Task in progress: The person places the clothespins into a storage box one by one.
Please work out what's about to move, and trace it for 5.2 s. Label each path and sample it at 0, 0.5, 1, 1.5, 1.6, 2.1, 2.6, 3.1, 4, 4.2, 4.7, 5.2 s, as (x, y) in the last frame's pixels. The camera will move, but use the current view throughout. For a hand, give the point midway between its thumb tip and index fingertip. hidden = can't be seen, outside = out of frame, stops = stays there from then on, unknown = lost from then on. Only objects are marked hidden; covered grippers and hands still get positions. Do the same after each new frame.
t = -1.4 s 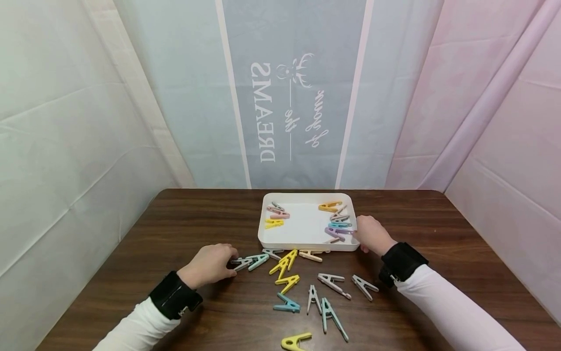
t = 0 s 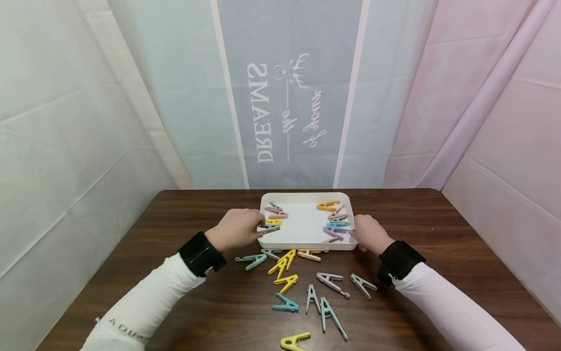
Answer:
mint green clothespin: (254, 260) (254, 260) (254, 260) (254, 260) (254, 260) (254, 260) (254, 260) (257, 260) (254, 258) (257, 249) (280, 226) (285, 237)
left hand: (265, 232) (271, 230) (279, 225) (282, 219) (281, 219) (258, 228) (250, 253) (258, 267) (252, 263) (257, 254) (280, 233) (283, 240)

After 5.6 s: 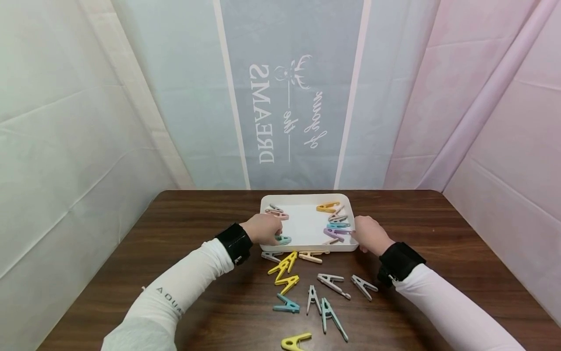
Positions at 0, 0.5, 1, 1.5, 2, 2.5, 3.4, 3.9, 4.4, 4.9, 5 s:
gray clothespin: (271, 256) (271, 256) (271, 256) (271, 256) (275, 259) (273, 258) (274, 260) (270, 260) (273, 240) (295, 235) (297, 235)
left hand: (280, 245) (279, 240) (285, 232) (273, 262) (275, 272) (273, 269) (279, 267) (277, 266) (282, 246) (303, 238) (305, 237)

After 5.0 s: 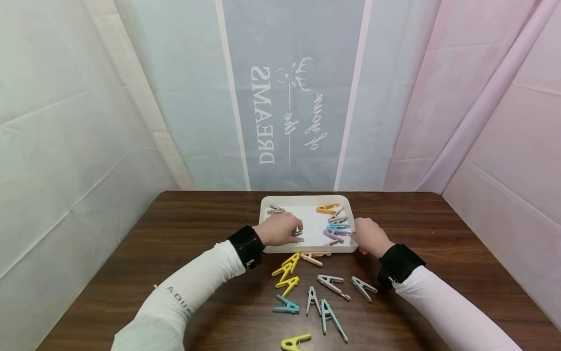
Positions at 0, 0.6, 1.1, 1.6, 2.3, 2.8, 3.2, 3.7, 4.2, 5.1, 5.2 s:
yellow clothespin: (283, 270) (283, 270) (283, 270) (283, 270) (284, 269) (284, 269) (285, 269) (283, 271) (281, 263) (301, 210) (301, 207)
left hand: (305, 238) (304, 246) (299, 236) (276, 228) (287, 278) (286, 278) (285, 277) (282, 279) (281, 270) (300, 208) (302, 205)

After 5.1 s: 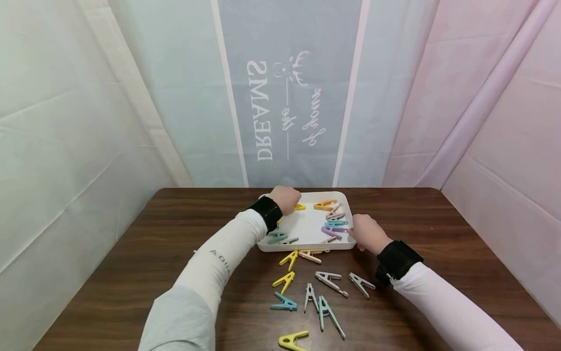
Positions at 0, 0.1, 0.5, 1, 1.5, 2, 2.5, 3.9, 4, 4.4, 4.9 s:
yellow clothespin: (291, 258) (291, 258) (291, 258) (291, 258) (291, 258) (291, 258) (293, 258) (299, 209) (299, 207) (304, 213) (298, 214)
left hand: (298, 205) (300, 202) (298, 200) (298, 203) (294, 218) (289, 266) (295, 270) (300, 214) (300, 213) (304, 212) (300, 210)

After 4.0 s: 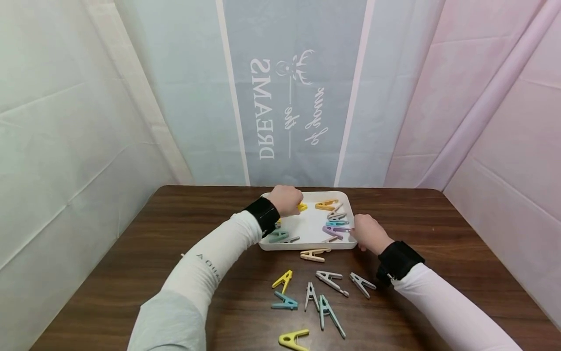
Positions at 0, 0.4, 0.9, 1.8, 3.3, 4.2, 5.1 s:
yellow clothespin: (283, 280) (283, 280) (283, 280) (283, 280) (296, 262) (299, 220) (291, 221)
left hand: (302, 212) (306, 211) (302, 209) (295, 252) (292, 270) (297, 221) (288, 214)

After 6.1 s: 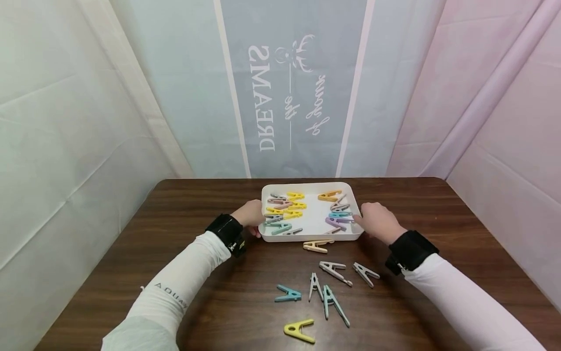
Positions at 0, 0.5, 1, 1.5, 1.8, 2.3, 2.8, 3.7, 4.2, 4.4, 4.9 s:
gray clothespin: (366, 273) (362, 274) (366, 271) (367, 271) (365, 260) (344, 205) (317, 203) (322, 205) stops
right hand: (365, 222) (365, 265) (375, 276) (380, 274) (380, 265) (356, 211) (329, 205) (332, 204) (332, 229) (334, 254) (341, 273)

